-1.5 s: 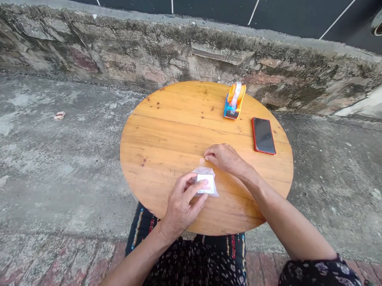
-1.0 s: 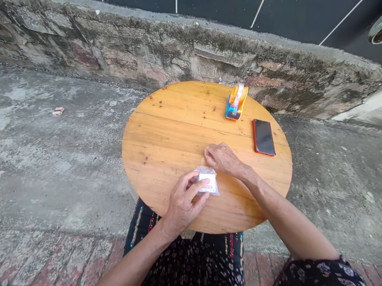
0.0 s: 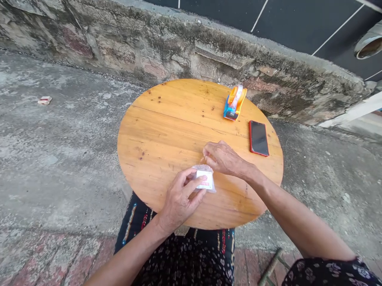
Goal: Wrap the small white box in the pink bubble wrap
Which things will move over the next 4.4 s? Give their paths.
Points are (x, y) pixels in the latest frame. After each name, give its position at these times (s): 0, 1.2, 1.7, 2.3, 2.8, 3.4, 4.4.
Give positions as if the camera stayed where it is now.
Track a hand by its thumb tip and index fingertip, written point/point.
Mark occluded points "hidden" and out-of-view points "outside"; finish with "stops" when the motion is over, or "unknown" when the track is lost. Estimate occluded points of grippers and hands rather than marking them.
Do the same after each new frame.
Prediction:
right hand: (210, 156)/(208, 159) (205, 154)/(202, 157) (206, 158)/(205, 158) (204, 153)/(203, 157) (204, 160)/(205, 159) (208, 158)/(208, 160) (208, 170)/(208, 175)

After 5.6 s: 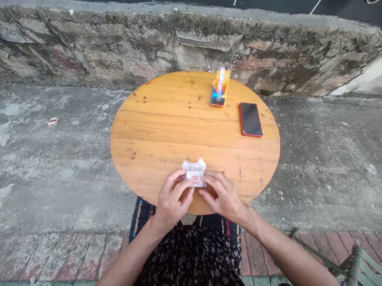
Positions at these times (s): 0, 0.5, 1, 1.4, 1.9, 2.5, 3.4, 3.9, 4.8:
small white box: (195, 178) (195, 178) (195, 172) (197, 180) (197, 181) (199, 168) (202, 150) stops
pink bubble wrap: (194, 172) (194, 172) (195, 170) (196, 174) (196, 175) (199, 165) (201, 151) stops
left hand: (189, 188)/(193, 183) (190, 187)/(194, 183) (191, 181)/(194, 177) (188, 190)/(194, 188) (188, 190)/(194, 189) (193, 177)/(199, 174) (195, 160)/(195, 135) (197, 161)/(197, 135) (195, 162)/(198, 135)
right hand: (202, 191)/(200, 178) (199, 187)/(199, 155) (199, 187)/(201, 153) (199, 190)/(202, 159) (200, 190)/(202, 162) (201, 177)/(206, 147) (206, 159)/(208, 133) (204, 162)/(211, 132) (203, 162)/(207, 135)

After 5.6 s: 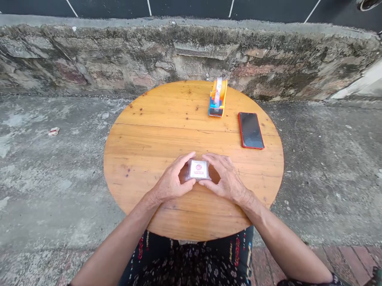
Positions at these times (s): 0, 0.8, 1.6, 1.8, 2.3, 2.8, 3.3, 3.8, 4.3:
right hand: (200, 181)/(201, 157) (201, 182)/(201, 159) (201, 181)/(200, 160) (200, 181)/(199, 160) (200, 182)/(203, 158) (201, 174)/(198, 159) (204, 162)/(201, 153) (202, 170)/(201, 162) (202, 169)/(201, 164)

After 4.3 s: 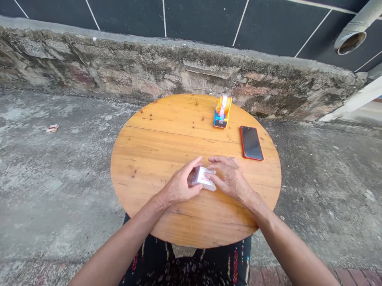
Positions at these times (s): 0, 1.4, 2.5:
pink bubble wrap: (204, 179) (204, 179) (205, 168)
piece of clear tape: hidden (212, 163) (213, 137)
left hand: (198, 186)/(202, 157) (199, 190)/(201, 156) (198, 193)/(202, 187)
right hand: (208, 174)/(207, 170) (214, 159)/(214, 164) (214, 132)/(218, 136)

